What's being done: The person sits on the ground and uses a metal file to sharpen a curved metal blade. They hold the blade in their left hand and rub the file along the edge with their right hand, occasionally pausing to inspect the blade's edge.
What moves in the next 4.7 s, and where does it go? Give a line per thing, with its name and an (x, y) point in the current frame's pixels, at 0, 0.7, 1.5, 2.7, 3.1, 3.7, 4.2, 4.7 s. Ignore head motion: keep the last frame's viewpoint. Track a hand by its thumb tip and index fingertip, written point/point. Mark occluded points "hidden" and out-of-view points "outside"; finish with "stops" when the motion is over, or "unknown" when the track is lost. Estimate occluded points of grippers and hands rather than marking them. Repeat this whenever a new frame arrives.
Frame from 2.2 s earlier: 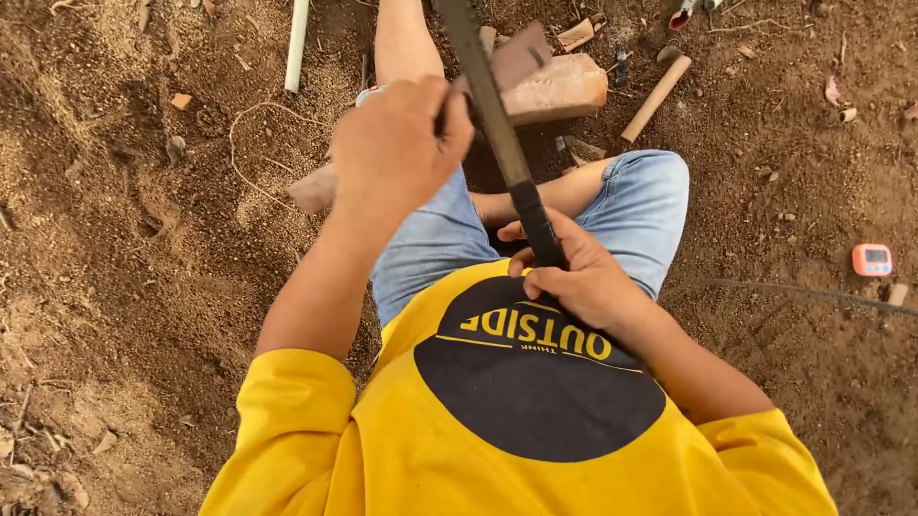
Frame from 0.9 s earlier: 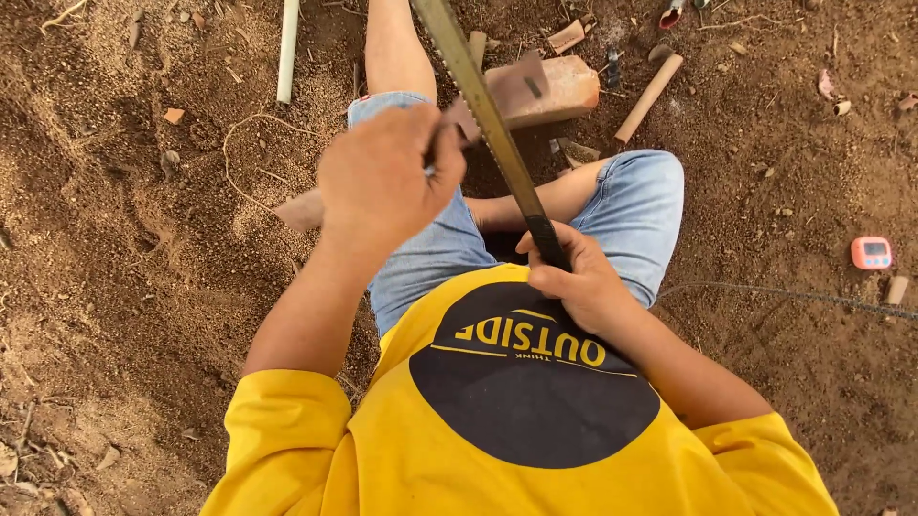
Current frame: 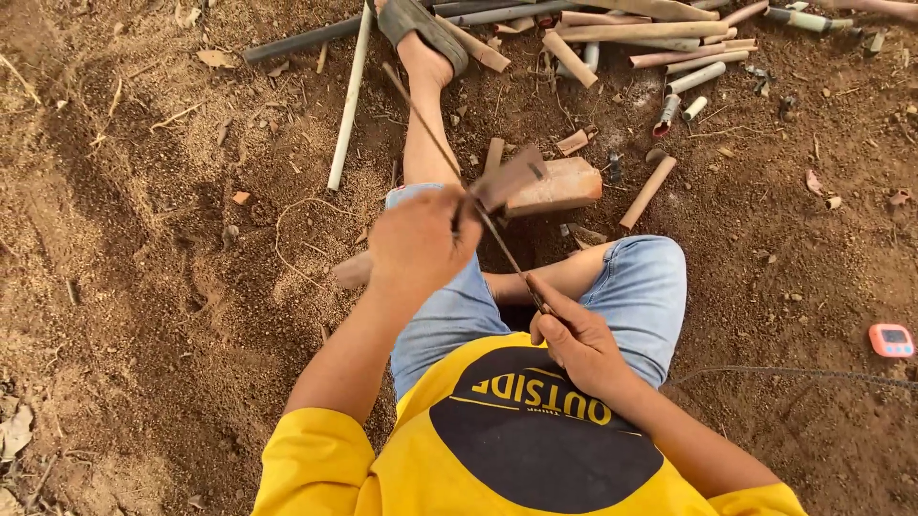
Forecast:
saw blade with black handle: (480, 211) (506, 214) (492, 205) (516, 228) (514, 229) (509, 224) (498, 221) (481, 221)
pinkish-brown pipe piece with dark mark: (466, 204) (493, 203) (476, 197) (489, 199) (484, 196) (486, 195) (484, 198) (451, 175)
left hand: (471, 203)/(452, 214) (488, 205)/(473, 217) (476, 199)/(460, 206) (495, 195)/(475, 197) (479, 195)/(462, 202) (481, 197)/(465, 205) (480, 200)/(466, 203) (453, 178)/(434, 191)
right hand: (546, 318)/(534, 278) (541, 325)/(528, 279) (548, 308)/(537, 259) (548, 338)/(537, 266) (550, 321)/(532, 277) (555, 303)/(541, 267) (554, 305)/(538, 273) (550, 306)/(537, 276)

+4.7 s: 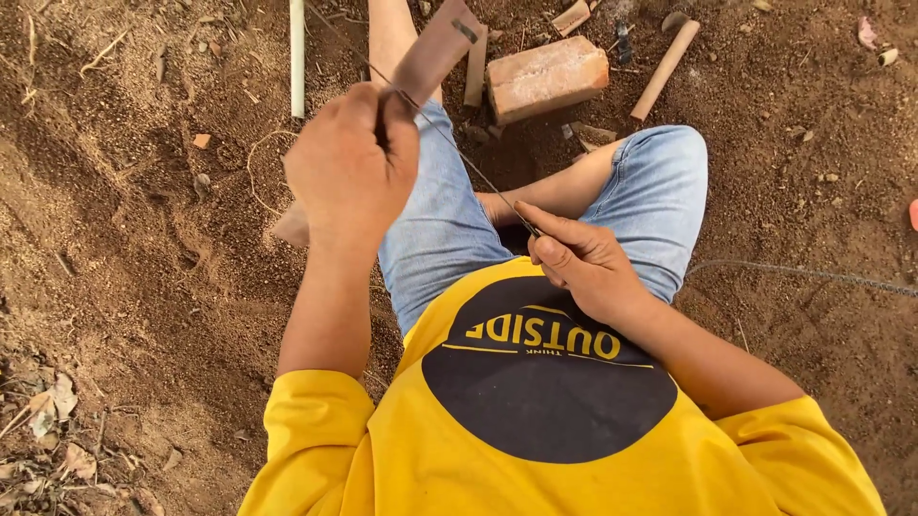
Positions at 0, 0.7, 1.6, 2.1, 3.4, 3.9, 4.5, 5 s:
saw blade with black handle: (452, 146) (467, 136) (464, 149) (467, 161) (463, 154) (482, 139) (505, 146) (493, 152)
pinkish-brown pipe piece with dark mark: (399, 95) (435, 115) (433, 120) (428, 126) (423, 121) (452, 121) stops
left hand: (400, 98)/(382, 118) (436, 115)/(419, 136) (429, 125)/(420, 143) (422, 134)/(406, 145) (419, 130)/(407, 146) (451, 128)/(440, 130) (437, 108)/(425, 113) (442, 121)/(434, 125)
right hand: (543, 240)/(526, 205) (546, 237)/(528, 202) (539, 253)/(525, 212) (539, 253)/(524, 215) (540, 253)/(526, 213) (555, 239)/(540, 200) (569, 230)/(540, 200) (558, 245)/(539, 205)

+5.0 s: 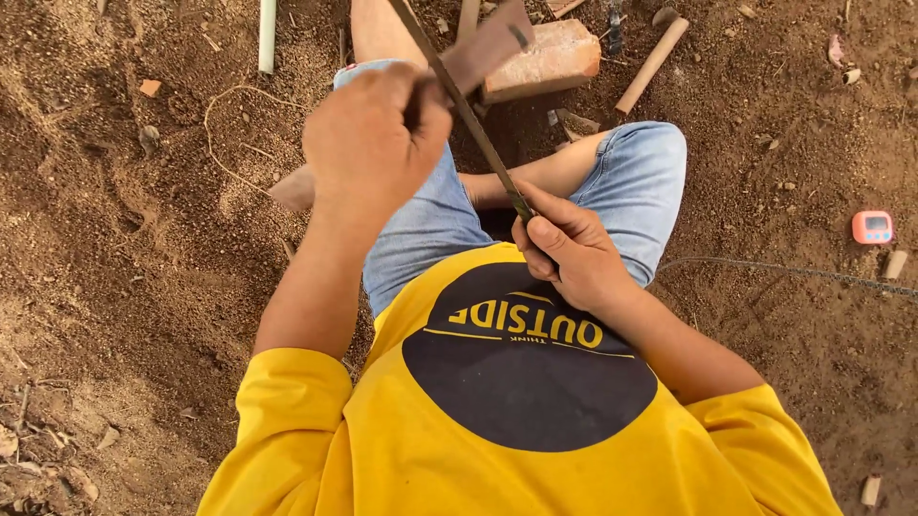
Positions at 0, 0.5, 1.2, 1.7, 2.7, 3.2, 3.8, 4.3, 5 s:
saw blade with black handle: (473, 126) (464, 125) (492, 97) (496, 107) (491, 109) (479, 104) stops
pinkish-brown pipe piece with dark mark: (438, 77) (427, 83) (437, 115) (415, 102) (411, 81) (430, 103) (421, 96) (418, 88) (438, 119)
left hand: (426, 85)/(416, 89) (421, 91)/(401, 95) (454, 137)/(422, 78) (427, 104)/(414, 81) (427, 93)/(403, 69) (452, 115)/(430, 75) (437, 108)/(413, 75) (439, 103)/(413, 73) (460, 127)/(439, 91)
right hand: (536, 226)/(517, 184) (535, 242)/(521, 193) (570, 240)/(559, 194) (575, 247)/(563, 202) (571, 248)/(560, 204) (559, 241)/(547, 197) (559, 240)/(545, 197) stops

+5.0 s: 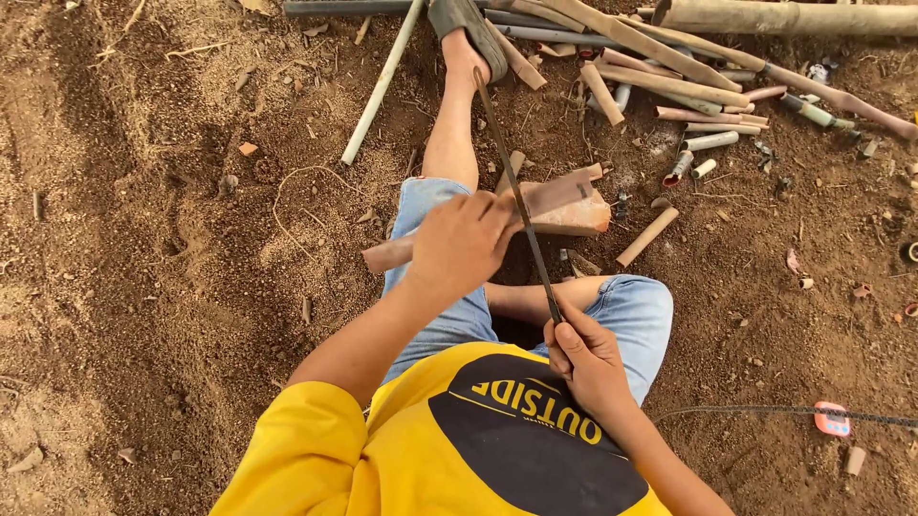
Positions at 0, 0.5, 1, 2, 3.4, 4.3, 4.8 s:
saw blade with black handle: (524, 212) (519, 214) (512, 217) (509, 223) (483, 212) (493, 218) (490, 227)
pinkish-brown pipe piece with dark mark: (502, 212) (489, 184) (483, 187) (475, 193) (461, 200) (457, 189) (453, 199)
left hand: (517, 222)/(508, 195) (498, 201)/(486, 168) (506, 200)/(483, 162) (479, 208)/(470, 185) (464, 213)/(449, 208) (454, 199)/(444, 192) (453, 205)/(442, 201)
right hand: (564, 326)/(557, 289) (565, 329)/(559, 293) (559, 327)/(551, 291) (556, 321)/(546, 291) (520, 284)/(511, 241) (530, 293)/(516, 252) (522, 305)/(512, 265)

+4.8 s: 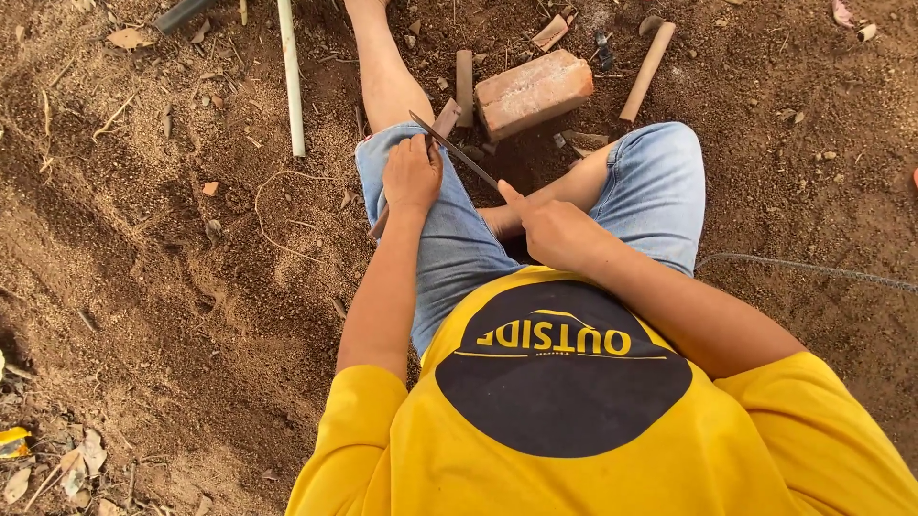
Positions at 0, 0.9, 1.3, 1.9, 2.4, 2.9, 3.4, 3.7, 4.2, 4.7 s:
left hand: (435, 146)/(424, 147) (435, 147)/(425, 159) (431, 147)/(424, 159) (428, 146)/(423, 160) (429, 147)/(425, 162) stops
right hand: (532, 225)/(508, 186) (534, 228)/(512, 189) (534, 232)/(507, 191) (536, 231)/(508, 189) (529, 232)/(506, 197) (530, 230)/(504, 192) (524, 224)/(496, 185) (521, 222)/(492, 182) (521, 226)/(489, 185) (522, 230)/(490, 191)

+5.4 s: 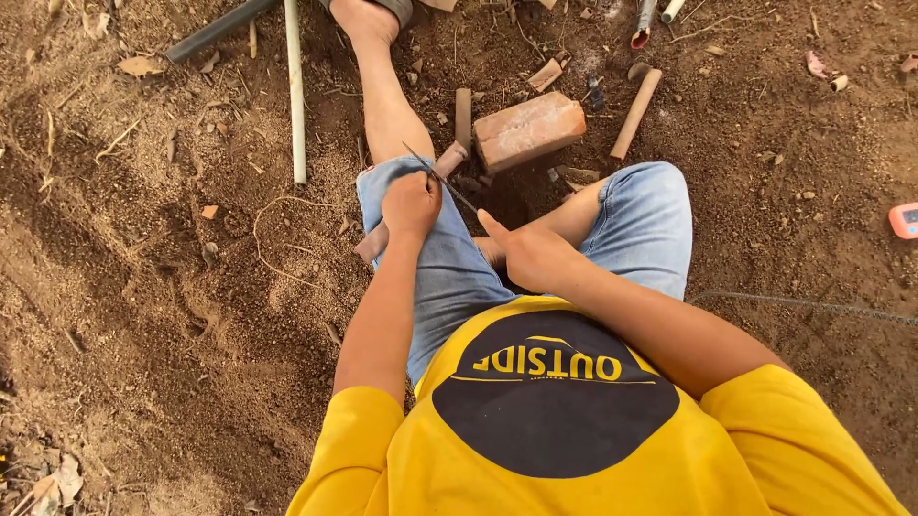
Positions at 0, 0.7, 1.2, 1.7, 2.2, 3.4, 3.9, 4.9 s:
saw blade with black handle: (452, 189) (449, 179) (449, 174) (451, 173) (450, 161) stops
pinkish-brown pipe piece with dark mark: (435, 176) (434, 171) (426, 165) (429, 160) stops
left hand: (430, 179)/(424, 192) (430, 176)/(424, 189) (425, 164)/(421, 177) (428, 160)/(424, 173) (430, 158)/(427, 170) (435, 157)/(429, 167) stops
right hand: (516, 251)/(486, 213) (515, 235)/(485, 198) (520, 229)/(485, 193) (521, 228)/(488, 192) (521, 214)/(490, 176) (510, 223)/(485, 183) (506, 228)/(483, 184) (506, 219)/(484, 177)

